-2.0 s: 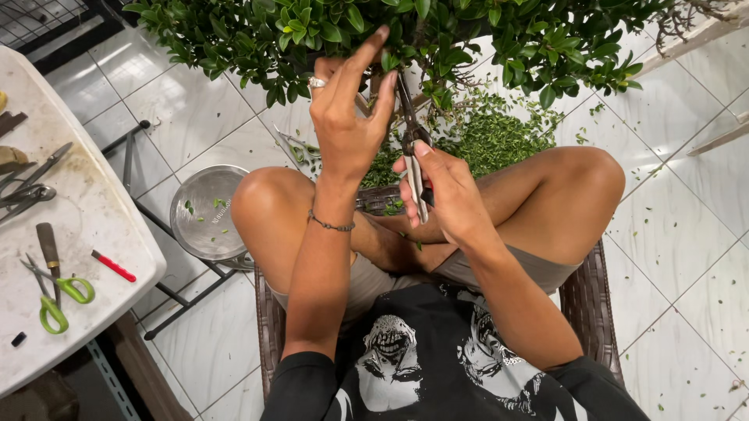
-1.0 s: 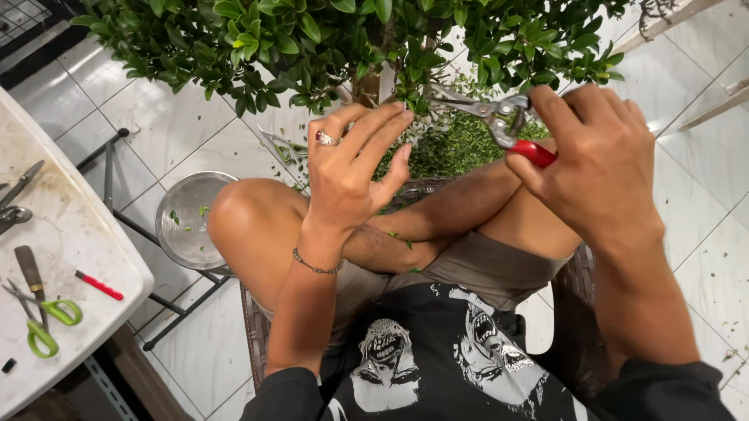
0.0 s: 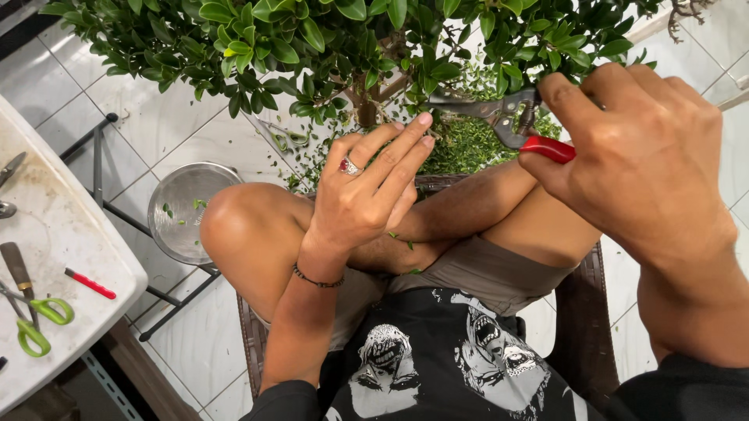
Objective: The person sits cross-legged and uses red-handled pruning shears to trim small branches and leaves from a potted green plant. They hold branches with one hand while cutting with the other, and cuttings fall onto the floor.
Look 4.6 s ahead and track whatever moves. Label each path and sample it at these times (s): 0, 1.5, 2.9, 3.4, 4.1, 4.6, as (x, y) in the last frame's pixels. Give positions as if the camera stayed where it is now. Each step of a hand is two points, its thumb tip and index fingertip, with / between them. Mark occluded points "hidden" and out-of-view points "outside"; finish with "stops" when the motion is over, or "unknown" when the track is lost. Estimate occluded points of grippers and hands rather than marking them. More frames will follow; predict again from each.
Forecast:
red-handled pruning shears: (513, 119) (510, 115) (517, 105) (522, 114) (506, 121) (524, 106)
right hand: (533, 147)/(551, 81) (521, 141)/(546, 102) (537, 126)/(550, 92) (533, 141)/(536, 96) (508, 152)/(534, 100) (527, 134)/(551, 95)

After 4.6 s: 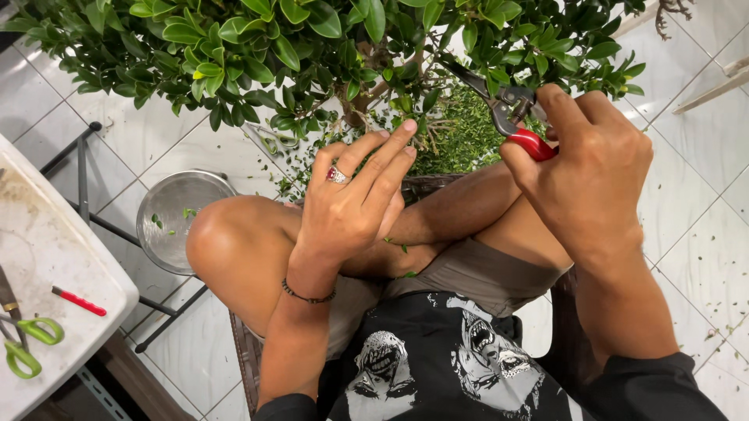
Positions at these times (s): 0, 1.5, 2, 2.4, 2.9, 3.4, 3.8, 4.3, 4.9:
red-handled pruning shears: (513, 113) (518, 111) (532, 108) (523, 109) (530, 142) (478, 138) (483, 138) (493, 143) (468, 106)
left hand: (386, 171)/(410, 151) (390, 168)/(410, 149) (387, 168)/(410, 148) (387, 167)/(409, 148) (393, 98)/(423, 75) (411, 71)/(413, 77) (402, 78)/(408, 81) (409, 117)/(414, 107) (404, 120)/(410, 107)
right hand: (516, 141)/(539, 101) (534, 141)/(538, 103) (541, 135)/(543, 97) (532, 129)/(525, 94) (522, 157)/(518, 178) (484, 142)/(465, 177) (489, 143)/(463, 178) (486, 164)/(515, 115) (461, 142)/(504, 74)

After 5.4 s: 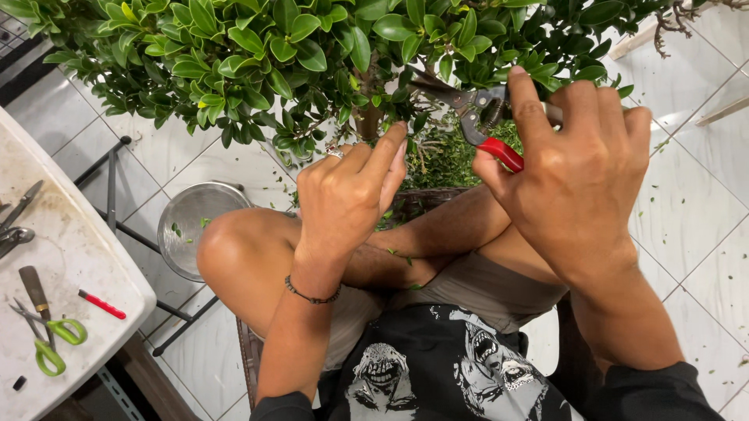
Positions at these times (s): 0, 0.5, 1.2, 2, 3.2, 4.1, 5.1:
red-handled pruning shears: (479, 112) (459, 105) (489, 102) (487, 109) (490, 90) (475, 99) (482, 98)
right hand: (479, 145)/(515, 72) (451, 138)/(495, 61) (483, 135)/(526, 75) (478, 149)/(524, 84) (493, 125)/(526, 54) (480, 130)/(510, 80) (492, 127)/(515, 71)

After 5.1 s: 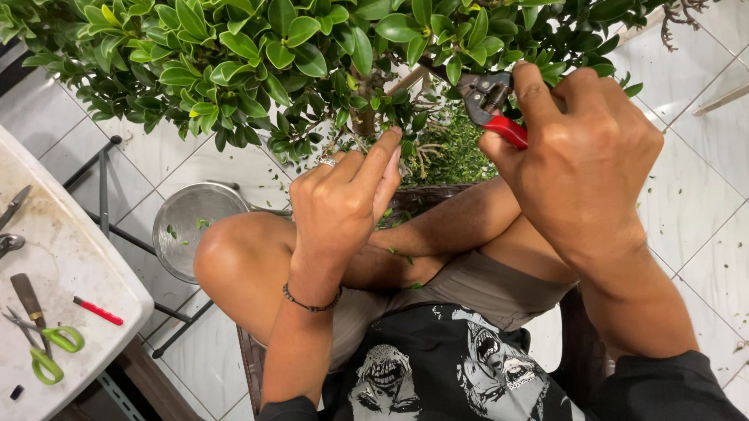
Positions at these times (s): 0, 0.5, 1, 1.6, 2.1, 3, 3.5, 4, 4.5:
red-handled pruning shears: (486, 98) (476, 103) (477, 95) (475, 104) (460, 96) (452, 93) (444, 88) (455, 89) (443, 83)
right hand: (496, 128)/(521, 71) (488, 126)/(509, 77) (478, 125)/(511, 73) (476, 139)/(510, 79) (470, 125)/(501, 80) (458, 126)/(486, 61) (450, 103)/(485, 74) (461, 115)/(497, 64) (443, 108)/(497, 76)

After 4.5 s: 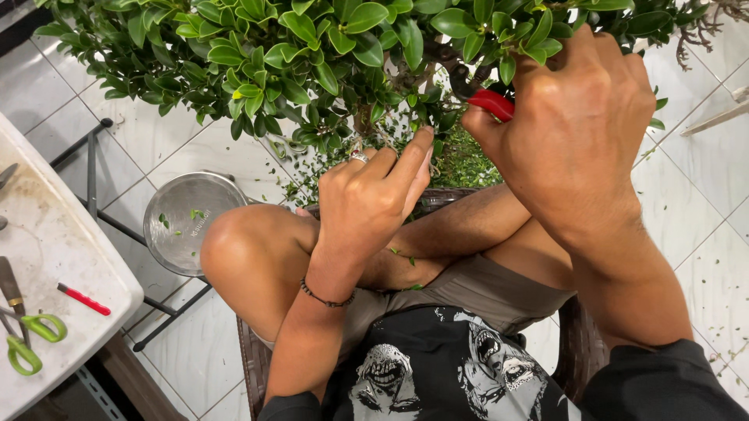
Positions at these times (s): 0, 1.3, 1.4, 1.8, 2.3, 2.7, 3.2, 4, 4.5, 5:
red-handled pruning shears: (474, 85) (644, 200) (657, 198) (641, 207) (586, 210) (560, 208) (514, 132) (512, 110) (507, 107) (519, 109)
left hand: (426, 148)/(427, 133) (424, 67)/(398, 78) (386, 81)/(382, 48) (386, 77)/(373, 56) (274, 198)/(279, 187) (320, 178)/(321, 169) (412, 179)/(430, 131) (409, 192)/(432, 140) stops
right hand: (471, 110)/(530, 82) (631, 216)/(657, 183) (639, 210)/(669, 179) (621, 219)/(656, 186) (569, 217)/(587, 188) (543, 214)/(556, 183) (498, 154)/(545, 106) (531, 73)/(540, 84) (529, 79)/(530, 76) (521, 117)/(558, 77)

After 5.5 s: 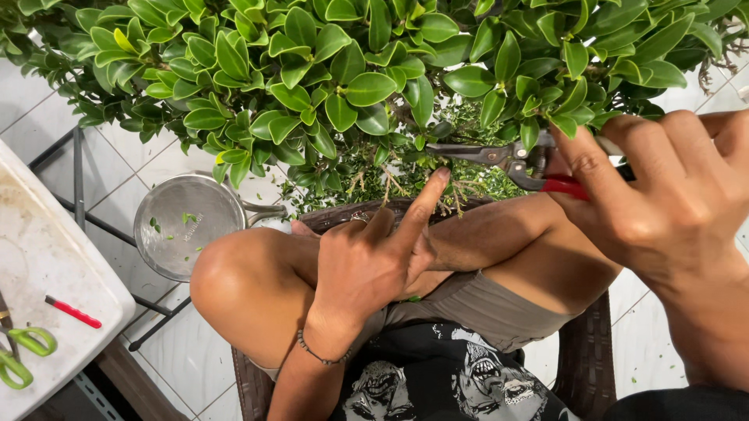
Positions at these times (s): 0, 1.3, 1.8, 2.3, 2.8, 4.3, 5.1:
red-handled pruning shears: (529, 164) (546, 159) (532, 161) (531, 160) (543, 168) (526, 152) (518, 157)
right hand: (542, 139)/(579, 137) (589, 139)/(587, 130) (558, 136)/(574, 137) (546, 169)/(561, 135) (548, 196)/(564, 132) (580, 137)/(556, 101) (558, 148)/(566, 122)

